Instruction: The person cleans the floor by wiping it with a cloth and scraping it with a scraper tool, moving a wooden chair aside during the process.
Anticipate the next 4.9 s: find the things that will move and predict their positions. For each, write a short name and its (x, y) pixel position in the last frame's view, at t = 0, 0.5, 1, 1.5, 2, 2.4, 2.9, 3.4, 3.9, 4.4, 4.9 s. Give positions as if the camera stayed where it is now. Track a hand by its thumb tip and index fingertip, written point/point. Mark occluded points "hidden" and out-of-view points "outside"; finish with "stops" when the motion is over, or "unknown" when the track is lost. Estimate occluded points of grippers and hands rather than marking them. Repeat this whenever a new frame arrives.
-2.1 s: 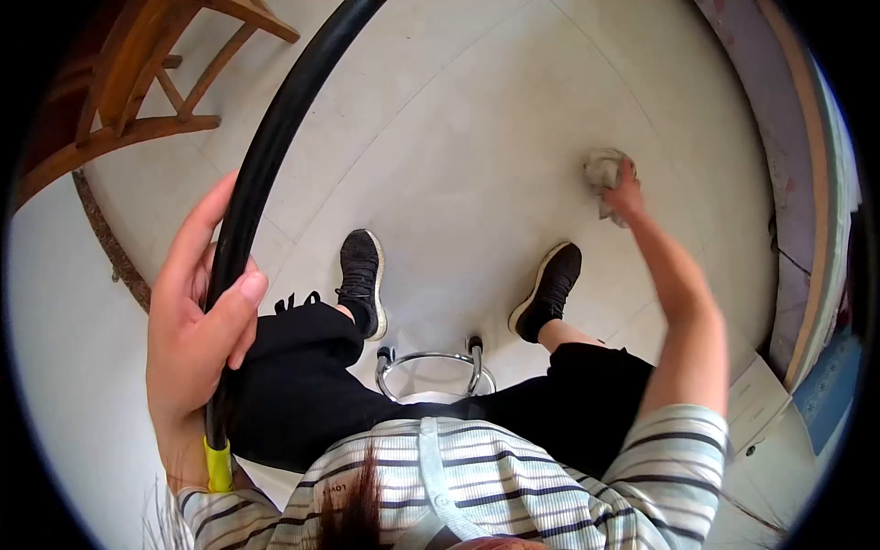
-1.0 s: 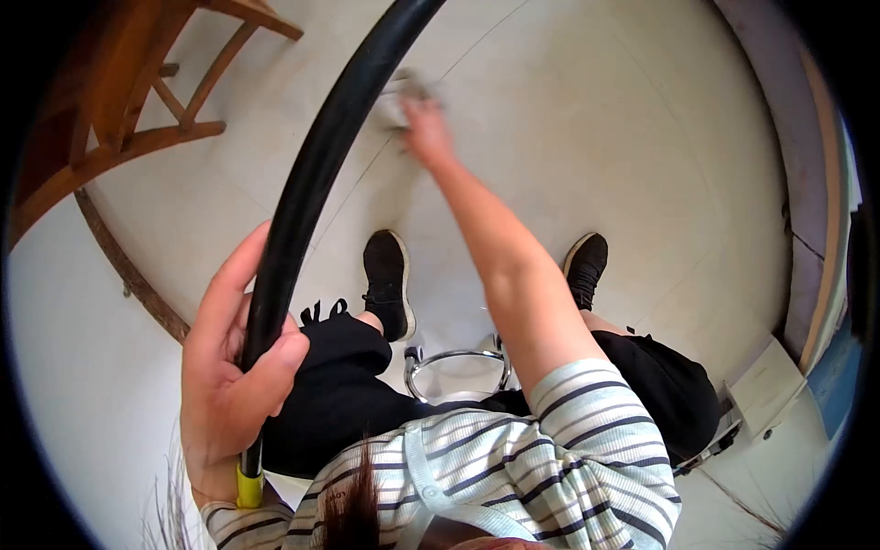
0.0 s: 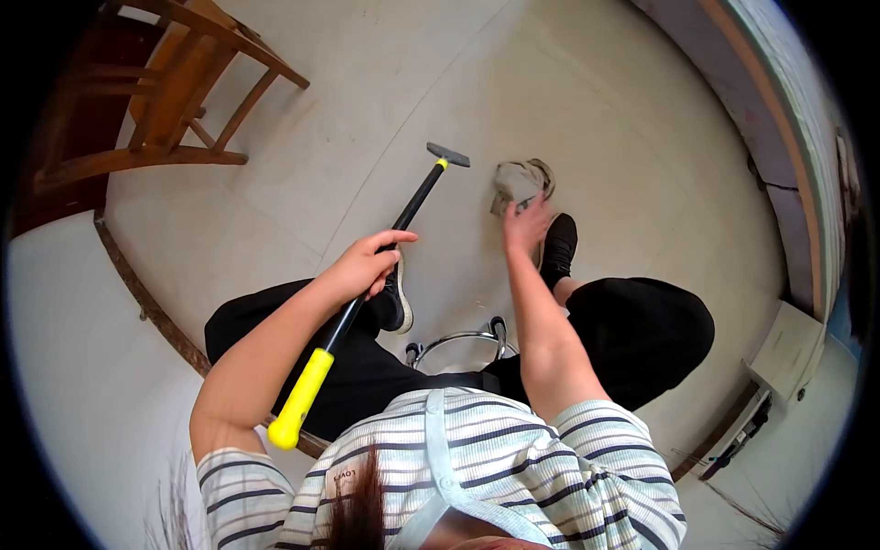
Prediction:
black and yellow long-handled scraper: (377, 264) (431, 280) (476, 280) (477, 281) (474, 260) (471, 260) (471, 258) (477, 270) (653, 424) (595, 401) (609, 391)
left hand: (399, 257)/(412, 238) (454, 271)/(458, 259) (485, 326)/(489, 300) (485, 324)/(488, 304) (483, 298)/(485, 278) (477, 290)/(480, 270) (478, 300)/(481, 279) (496, 330)/(495, 285) (621, 372)/(649, 348) (629, 325)/(629, 300) (641, 322)/(645, 298)
right hand: (516, 204)/(544, 194) (447, 237)/(460, 227) (473, 230)/(480, 212) (477, 232)/(484, 215) (472, 207)/(477, 190) (468, 201)/(472, 183) (468, 214)/(475, 195) (469, 201)/(492, 171) (665, 398)/(686, 381) (605, 380)/(615, 370) (622, 362)/(630, 351)

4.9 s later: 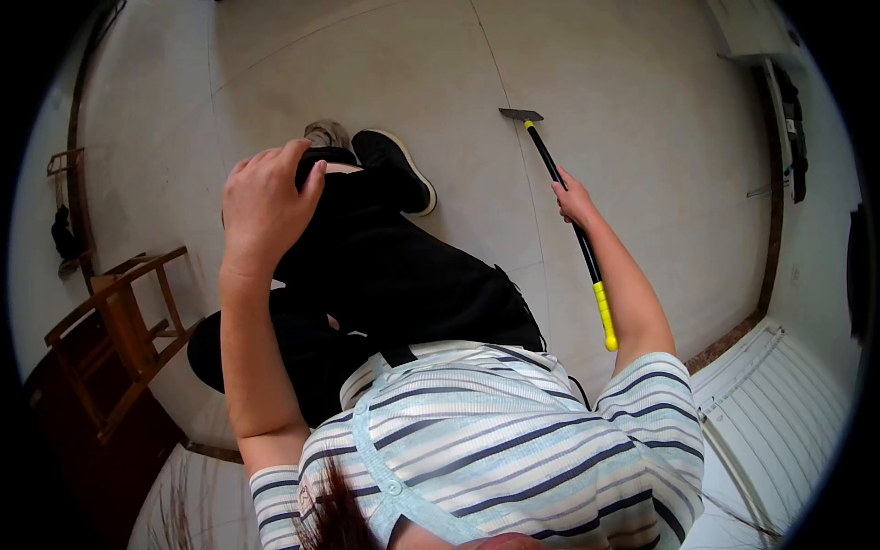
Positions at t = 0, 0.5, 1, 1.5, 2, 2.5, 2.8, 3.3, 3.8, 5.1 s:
black and yellow long-handled scraper: (575, 220) (573, 213) (577, 219) (533, 187) (203, 184) (169, 319) (188, 290) (210, 280) (179, 248) (149, 266)
grey cleaning cloth: (326, 136) (326, 136) (326, 136) (326, 136) (326, 136) (326, 136) (326, 136) (305, 143) (543, 153) (252, 181)
left hand: (316, 162)/(303, 145) (321, 160)/(309, 141) (309, 156)/(300, 134) (329, 158)/(318, 138) (200, 183)/(246, 193) (156, 302)/(162, 278) (193, 293)/(191, 272) (212, 294)/(214, 280) (182, 261)/(183, 251) (147, 259)/(152, 250)
right hand: (552, 183)/(555, 165) (552, 178)/(555, 161) (552, 183)/(556, 164) (512, 144)/(516, 126) (180, 81)/(182, 96) (207, 148)/(199, 139) (318, 132)/(315, 113) (300, 146)/(294, 129) (513, 136)/(537, 132) (249, 180)/(247, 165)

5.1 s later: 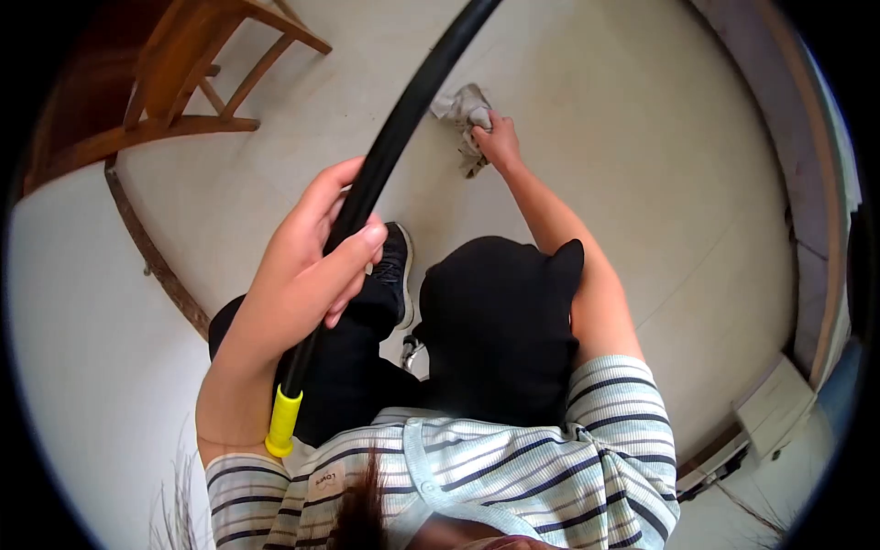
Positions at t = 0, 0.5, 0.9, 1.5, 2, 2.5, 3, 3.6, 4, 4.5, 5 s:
black and yellow long-handled scraper: (355, 213) (249, 221) (240, 173) (237, 121) (219, 143) (224, 161) (232, 155) (205, 252) (210, 417) (236, 498) (234, 500)
grey cleaning cloth: (465, 121) (581, 98) (599, 157) (508, 43) (479, 105) (410, 205) (383, 152) (362, 111) stops
left hand: (383, 229)/(376, 171) (254, 207)/(273, 146) (240, 203)/(251, 159) (242, 127)/(250, 108) (226, 139)/(236, 108) (227, 171)/(236, 144) (232, 171)/(241, 143) (209, 256)/(216, 219) (209, 427)/(203, 390) (230, 499)/(218, 478) (231, 502)/(217, 481)
right hand: (474, 130)/(487, 112) (587, 125)/(596, 112) (576, 174)/(602, 169) (514, 54)/(520, 47) (474, 126)/(470, 101) (434, 210)/(426, 210) (397, 151)/(380, 152) (387, 143)/(371, 111) (539, 149)/(532, 123) unknown

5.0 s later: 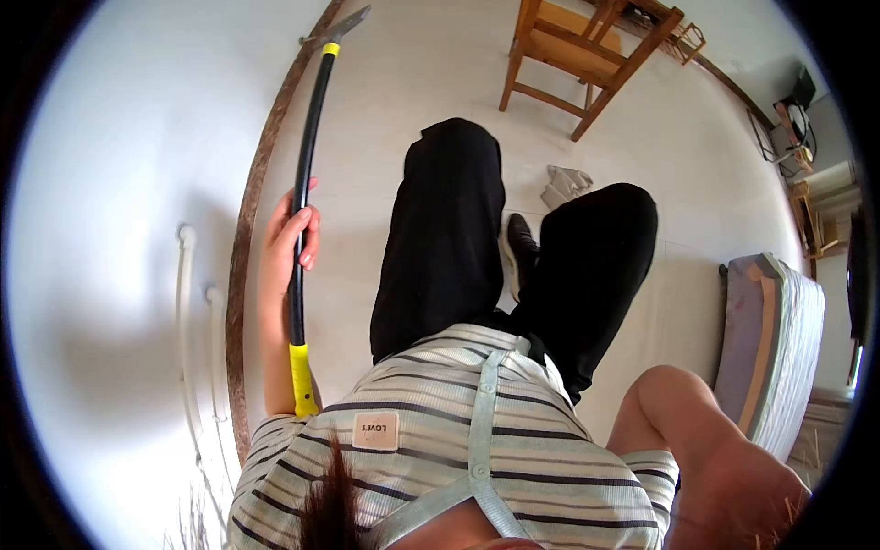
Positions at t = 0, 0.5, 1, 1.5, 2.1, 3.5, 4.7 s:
black and yellow long-handled scraper: (300, 213) (363, 99) (346, 110) (312, 128) (314, 132) (272, 143) (285, 113)
grey cleaning cloth: (567, 187) (567, 187) (567, 187) (567, 187) (573, 184) (369, 177) (444, 199)
left hand: (307, 209)/(317, 182) (375, 93)/(381, 81) (355, 108)/(358, 98) (318, 122)/(321, 117) (322, 120)/(324, 114) (280, 129)/(285, 126) (292, 113)/(289, 114)

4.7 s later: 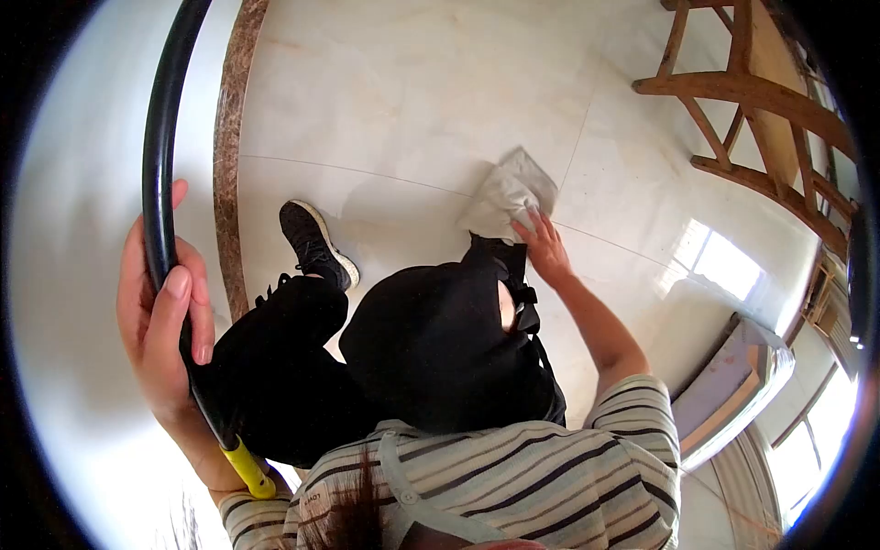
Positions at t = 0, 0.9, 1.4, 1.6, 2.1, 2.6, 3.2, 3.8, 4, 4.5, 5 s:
black and yellow long-handled scraper: (159, 241) (147, 258) (133, 253) (133, 244) (128, 207) (151, 181) (281, 227) (362, 218) (370, 183) (369, 172) (352, 188)
grey cleaning cloth: (510, 197) (344, 157) (391, 146) (417, 127) (435, 124) (522, 34) (448, 240) (445, 282) (439, 280) (433, 275) (426, 273)
left hand: (178, 262)/(173, 191) (155, 272)/(155, 218) (140, 268)/(143, 202) (146, 279)/(148, 206) (134, 174)/(158, 112) (139, 93)/(171, 76) (298, 203)/(299, 121) (387, 199)/(383, 165) (399, 161)/(404, 145) (401, 136)/(401, 109) (380, 164)/(380, 129)
right hand: (529, 244)/(515, 222) (375, 179)/(352, 170) (409, 186)/(395, 173) (447, 154)/(428, 135) (466, 153)/(446, 135) (541, 50)/(549, 12) (497, 250)/(480, 205) (474, 281)/(446, 258) (468, 284)/(439, 261) (466, 283)/(436, 259) (443, 275)/(418, 253)

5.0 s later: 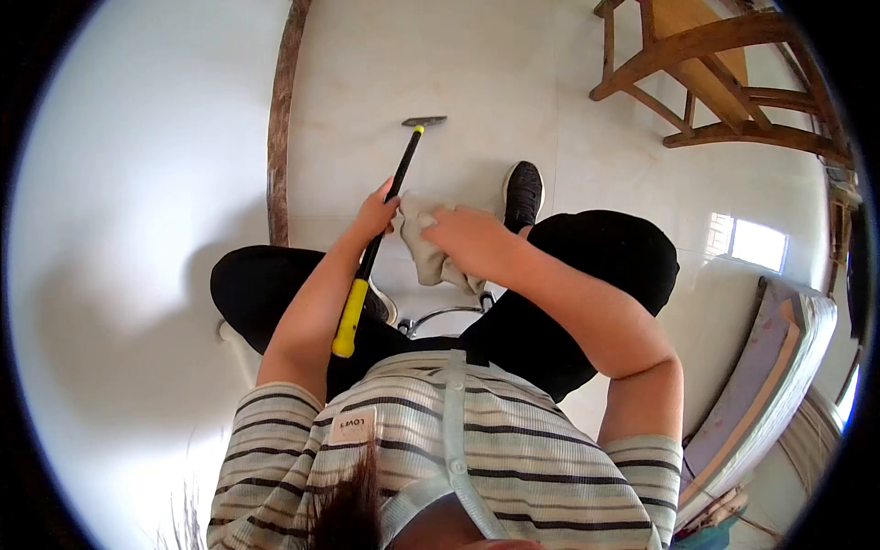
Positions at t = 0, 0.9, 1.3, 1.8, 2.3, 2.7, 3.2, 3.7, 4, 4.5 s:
black and yellow long-handled scraper: (382, 220) (405, 196) (405, 198) (417, 204) (389, 183) (248, 233) (222, 237) (241, 182) (248, 175) (254, 153)
grey cleaning cloth: (432, 247) (436, 243) (436, 243) (443, 254) (456, 234) (413, 212) (346, 185) (312, 196) (354, 73) (318, 134)
left hand: (399, 200)/(396, 176) (422, 179)/(419, 157) (423, 180)/(417, 157) (440, 184)/(439, 161) (413, 155)/(411, 131) (258, 197)/(258, 154) (225, 219)/(224, 177) (237, 206)/(239, 176) (235, 208)/(239, 185) (238, 189)/(241, 158)
right hand: (445, 251)/(427, 240) (444, 251)/(444, 245) (444, 249)/(446, 244) (447, 247)/(449, 244) (464, 237)/(460, 226) (428, 214)/(405, 196) (359, 178)/(340, 168) (339, 202)/(328, 202) (344, 99)/(350, 95) (317, 140)/(321, 125)

